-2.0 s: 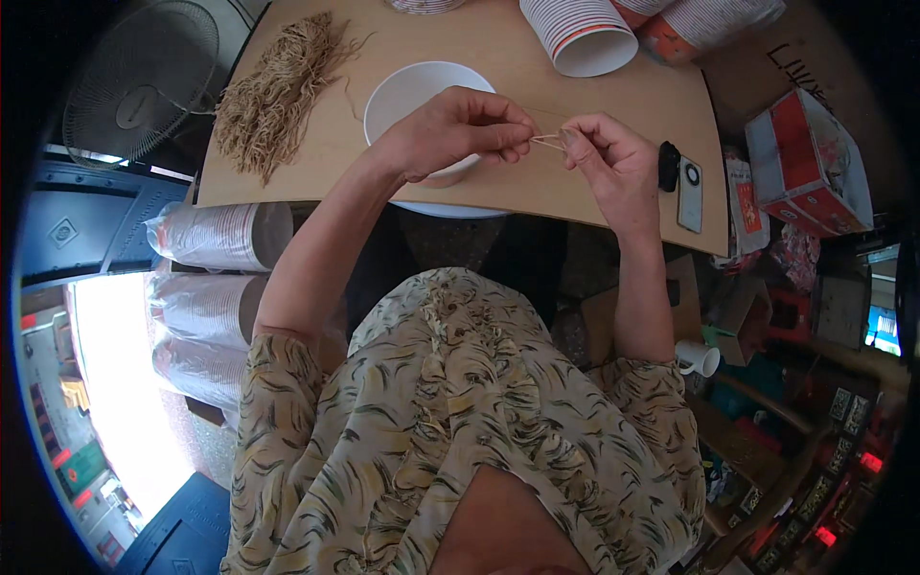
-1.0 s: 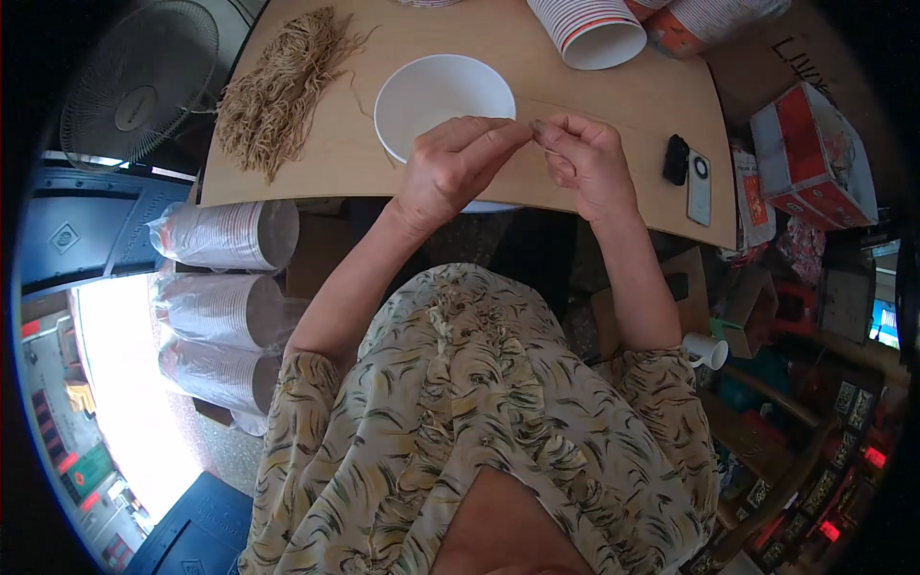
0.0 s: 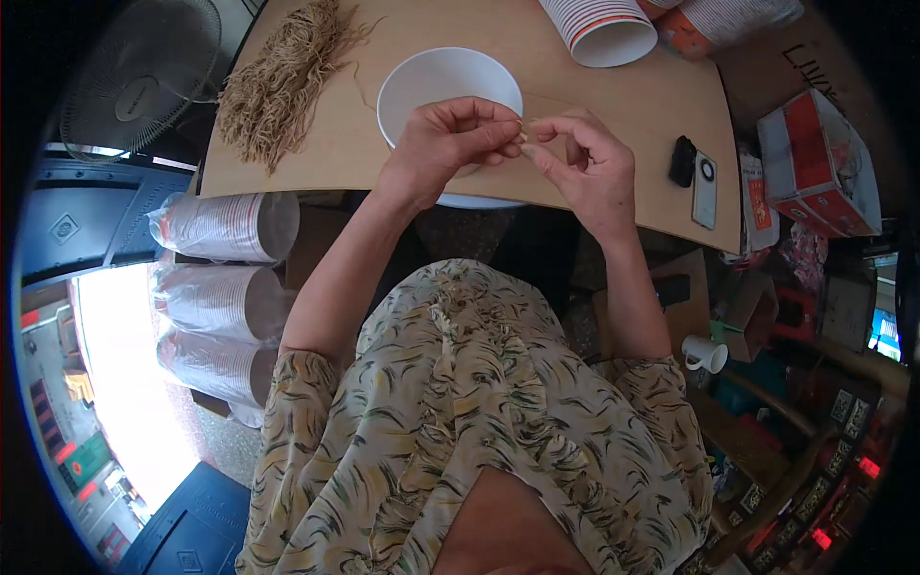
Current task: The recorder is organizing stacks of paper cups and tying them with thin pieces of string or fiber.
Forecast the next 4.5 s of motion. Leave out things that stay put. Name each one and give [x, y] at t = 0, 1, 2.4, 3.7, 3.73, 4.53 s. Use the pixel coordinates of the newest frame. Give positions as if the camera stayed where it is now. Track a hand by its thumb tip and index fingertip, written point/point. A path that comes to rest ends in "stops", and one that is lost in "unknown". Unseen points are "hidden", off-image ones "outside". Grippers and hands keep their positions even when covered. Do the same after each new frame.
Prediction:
left hand: [507, 127]/[514, 123] [509, 139]/[514, 133] [513, 144]/[519, 144] [512, 151]/[507, 147] stops
right hand: [533, 149]/[536, 131] [530, 145]/[532, 133] [539, 130]/[527, 132] [528, 148]/[526, 148] [530, 147]/[527, 147] [538, 148]/[531, 149]

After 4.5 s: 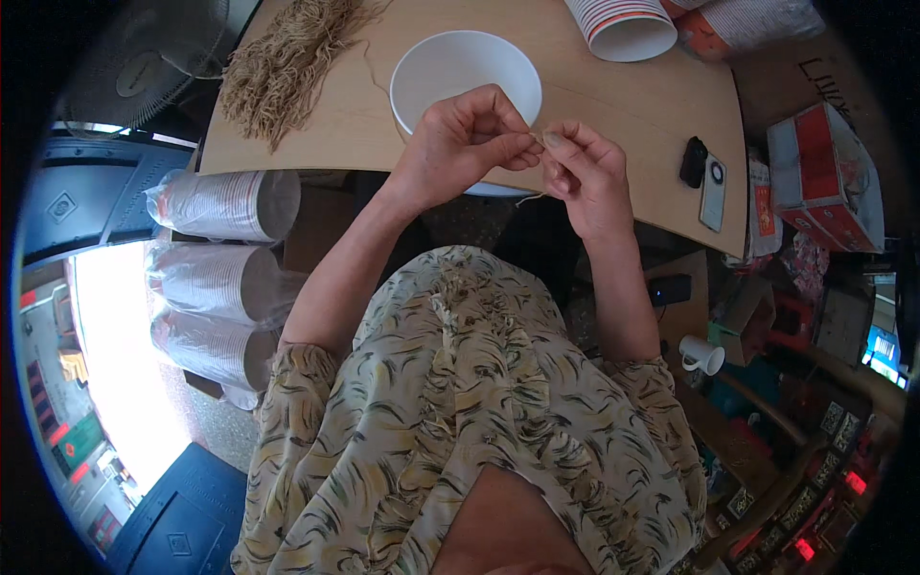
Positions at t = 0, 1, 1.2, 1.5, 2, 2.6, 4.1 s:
white and orange paper bowl: [464, 85] [464, 85] [464, 85] [464, 85] [464, 85] [464, 85] [477, 64]
thin piece of tan string: [539, 138] [537, 137] [538, 135] [533, 128] [545, 133] [583, 144] [584, 115]
left hand: [526, 140]/[520, 136] [524, 138]/[522, 135] [524, 137]/[524, 133] [523, 132]/[529, 121] [522, 133]/[533, 116] [558, 147]/[564, 137] [539, 119]/[525, 105]
right hand: [554, 137]/[546, 137] [550, 136]/[545, 138] [552, 135]/[546, 133] [555, 130]/[549, 127] [566, 125]/[562, 121] [602, 141]/[600, 131] [612, 152]/[582, 165]

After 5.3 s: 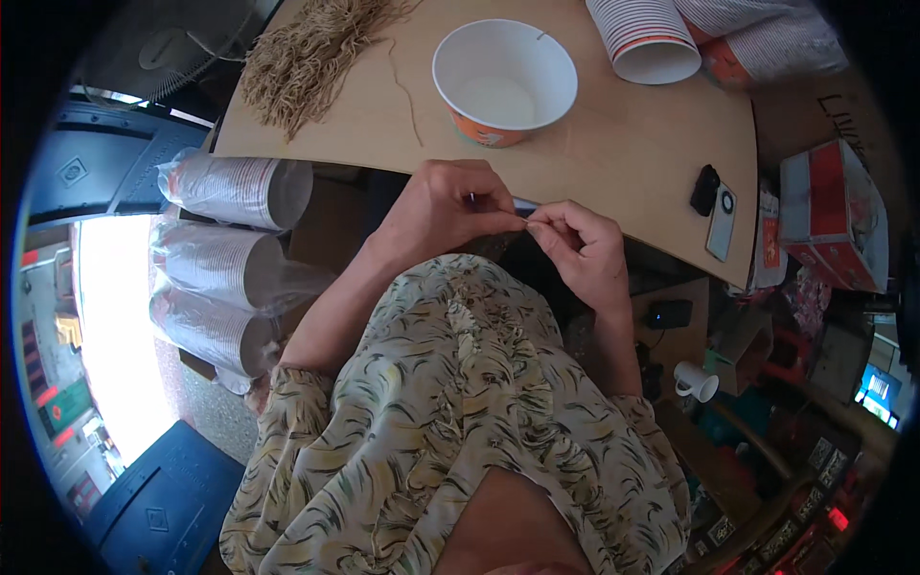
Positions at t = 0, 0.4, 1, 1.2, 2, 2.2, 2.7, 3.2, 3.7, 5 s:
white and orange paper bowl: [503, 82] [503, 82] [494, 94] [494, 99] [474, 97] [474, 95] [473, 96] [480, 98] [499, 100] [491, 115]
thin piece of tan string: [526, 220] [527, 224] [571, 85] [504, 95] [507, 115] [493, 124] [491, 122] [494, 143] [549, 116] [496, 91]
left hand: [510, 224]/[504, 215] [505, 223]/[507, 216] [460, 105]/[464, 87] [466, 98]/[464, 88] [455, 111]/[456, 100] [460, 108]/[458, 97] [466, 117]/[464, 106] [479, 143]/[481, 136] [481, 155]/[487, 149] [475, 88]/[486, 101]
right hand: [540, 225]/[541, 218] [540, 230]/[539, 224] [588, 123]/[598, 111] [521, 126]/[532, 123] [526, 130]/[530, 123] [501, 144]/[509, 139] [498, 136]/[505, 132] [496, 156]/[502, 150] [577, 54]/[586, 42] [504, 91]/[490, 71]

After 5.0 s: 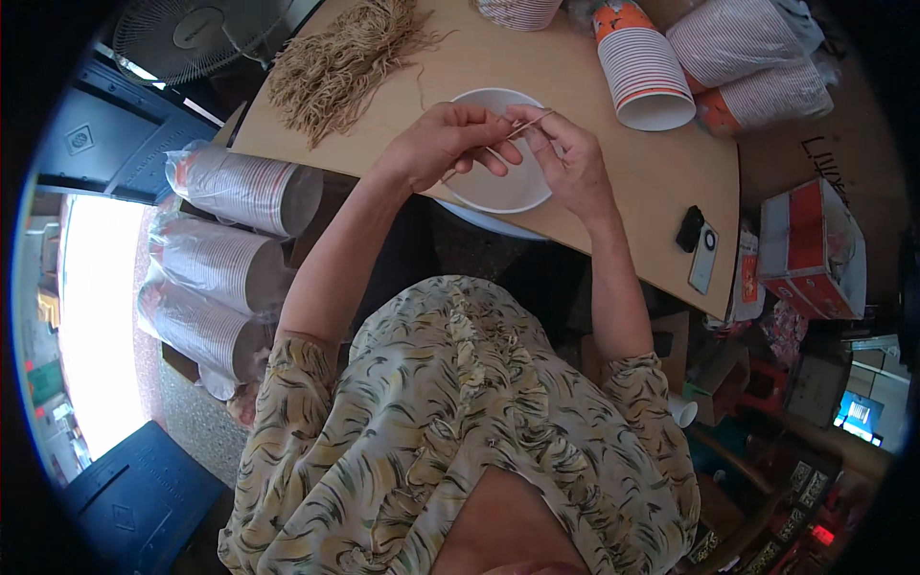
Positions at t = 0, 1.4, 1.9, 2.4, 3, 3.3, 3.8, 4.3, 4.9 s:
thin piece of tan string: [520, 128] [528, 137] [518, 136] [515, 139] [522, 136] [516, 144] [514, 152] stops
left hand: [503, 123]/[509, 136] [502, 149]/[506, 146] [507, 150]/[508, 139] [504, 151]/[507, 143] [495, 143]/[502, 139] [498, 147]/[506, 143] [505, 150]/[508, 147] [509, 159]/[512, 154] [510, 156]/[510, 152]
right hand: [528, 130]/[517, 110] [549, 127]/[539, 128] [528, 129]/[518, 133] [523, 137]/[515, 143] [541, 148]/[539, 140] [521, 154]/[519, 150] [521, 153]/[518, 155] [534, 146]/[519, 157] [522, 154]/[515, 151]

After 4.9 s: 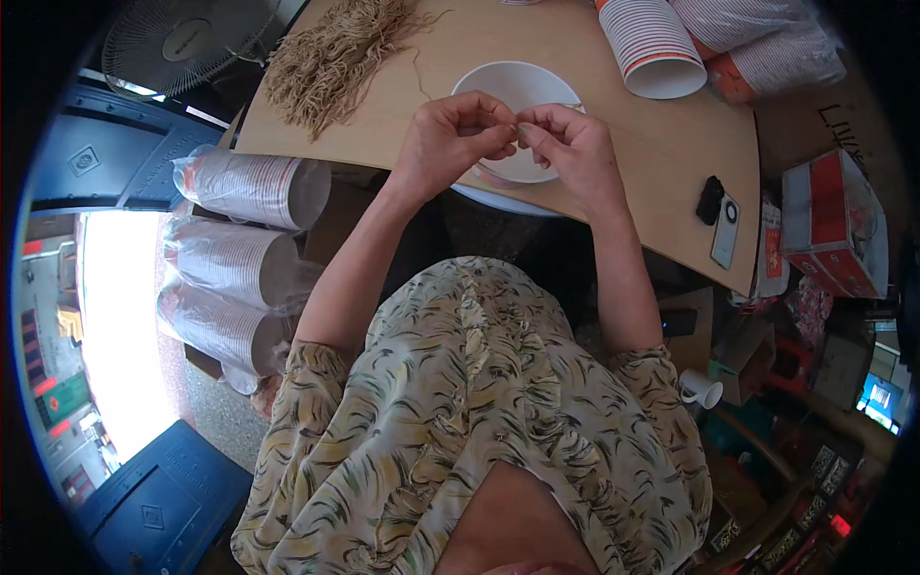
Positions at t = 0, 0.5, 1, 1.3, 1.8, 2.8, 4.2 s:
white and orange paper bowl: [517, 122] [517, 122] [517, 122] [517, 122] [517, 122] [517, 122] [535, 144]
thin piece of tan string: [517, 128] [523, 132] [520, 125] [511, 130] [513, 128] [515, 131] [556, 132]
left hand: [509, 130]/[510, 126] [507, 131]/[507, 126] [511, 136]/[513, 123] [501, 144]/[499, 133] [490, 137]/[495, 125] [481, 133]/[484, 137] [484, 160]/[477, 117]
right hand: [524, 127]/[516, 124] [533, 126]/[524, 124] [532, 123]/[522, 122] [533, 119]/[523, 119] [536, 116]/[529, 117] [543, 112]/[535, 113] [665, 119]/[651, 128]

